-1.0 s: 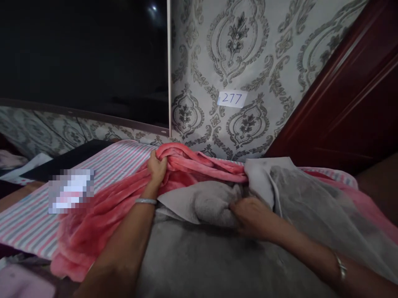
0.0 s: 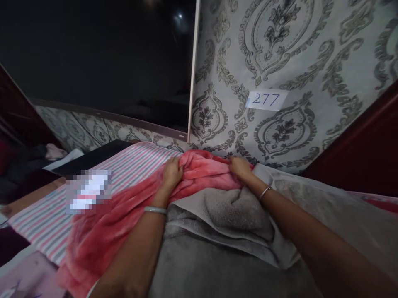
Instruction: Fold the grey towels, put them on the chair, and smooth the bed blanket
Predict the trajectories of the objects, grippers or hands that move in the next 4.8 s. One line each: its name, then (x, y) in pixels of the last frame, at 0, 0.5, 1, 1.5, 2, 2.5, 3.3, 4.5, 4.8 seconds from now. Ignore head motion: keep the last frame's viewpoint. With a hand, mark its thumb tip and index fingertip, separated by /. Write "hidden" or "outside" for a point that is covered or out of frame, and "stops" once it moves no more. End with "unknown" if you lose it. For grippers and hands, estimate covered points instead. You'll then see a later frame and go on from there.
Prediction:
pink fleece blanket: (149, 192) (150, 193) (167, 193) (172, 193) (171, 192) (173, 188) (166, 185) (166, 182) (154, 191)
left hand: (180, 166)/(182, 162) (190, 162)/(193, 164) (178, 175)/(178, 173) (175, 172)/(174, 169) (168, 170)/(168, 169) (203, 183)/(204, 181) (183, 171)/(184, 167) (149, 169)/(150, 166) (90, 211)/(98, 209)
right hand: (231, 163)/(225, 158) (226, 182)/(225, 187) (206, 167)/(205, 165) (200, 164)/(194, 156) (197, 164)/(193, 161) (243, 204)/(240, 202) (186, 141)/(188, 140) (193, 189)/(186, 184) outside/(183, 279)

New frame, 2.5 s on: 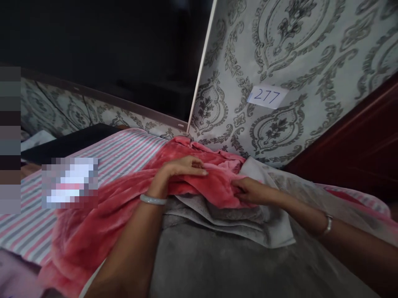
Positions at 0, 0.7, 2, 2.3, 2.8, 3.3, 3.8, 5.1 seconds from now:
grey towel: (246, 252) (246, 252) (246, 252) (246, 252) (246, 252) (246, 252) (293, 290) (289, 284)
pink fleece blanket: (174, 178) (161, 177) (162, 173) (152, 181) (159, 186) (155, 190) (163, 197) (163, 197)
left hand: (205, 174)/(204, 172) (179, 162)/(180, 158) (143, 158)/(145, 155) (76, 203)/(85, 201) (63, 226)/(71, 208) (28, 275)/(37, 266) (88, 289)/outside (187, 272)/(179, 239)
right hand: (239, 194)/(237, 193) (183, 132)/(184, 131) (193, 180)/(185, 175) (204, 285)/(184, 265) outside outside outside outside

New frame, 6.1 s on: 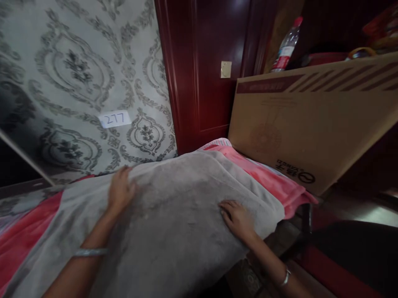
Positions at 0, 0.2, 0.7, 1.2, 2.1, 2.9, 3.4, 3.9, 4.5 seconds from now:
grey towel: (168, 219) (172, 212) (172, 207) (166, 207) (163, 211) (171, 215) (165, 217) (156, 220) (171, 217)
pink fleece blanket: (261, 175) (261, 175) (261, 175) (261, 175) (217, 164) (226, 166) (228, 164) (222, 162) (222, 162)
left hand: (148, 176)/(145, 165) (177, 176)/(173, 166) (182, 181)/(181, 173) (176, 170)/(176, 170) (177, 175)/(176, 173) (178, 173)/(177, 170) (178, 172)/(177, 168) (173, 171)/(172, 166) (173, 180)/(172, 172)
right hand: (223, 209)/(217, 204) (228, 182)/(222, 176) (215, 154)/(216, 153) (189, 194)/(185, 196) (217, 146)/(217, 142) (246, 164)/(245, 162) (252, 173)/(249, 170) (175, 191)/(168, 182) (193, 169)/(192, 164)

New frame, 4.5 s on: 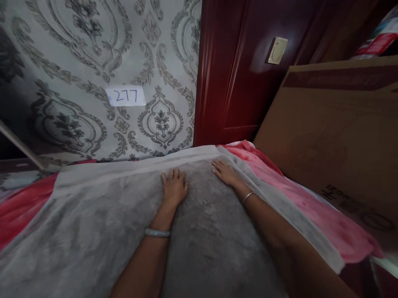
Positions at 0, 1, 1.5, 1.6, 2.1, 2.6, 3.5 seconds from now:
grey towel: (177, 228) (168, 219) (169, 232) stops
left hand: (185, 183)/(185, 172) (186, 185)/(185, 173) (190, 188)/(184, 177) (177, 186)/(173, 176) (120, 180)/(116, 176) (126, 182)/(125, 172) (15, 288)/(25, 259)
right hand: (210, 173)/(208, 165) (224, 156)/(224, 155) (211, 178)/(212, 170) (212, 181)/(213, 173) (212, 181)/(214, 177) (210, 183)/(210, 173) (223, 204)/(220, 192)

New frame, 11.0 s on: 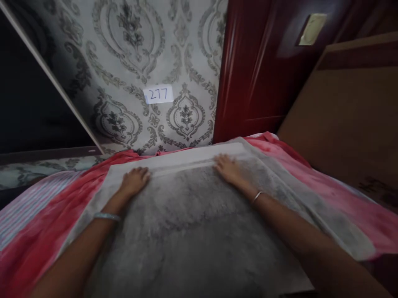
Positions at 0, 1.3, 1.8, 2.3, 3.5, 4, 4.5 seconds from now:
grey towel: (193, 215) (206, 221) (210, 222) (195, 226) stops
left hand: (148, 174)/(147, 170) outside outside (87, 278)/(84, 252) (112, 207)/(110, 198) (110, 203)/(110, 193) (108, 202)/(110, 192)

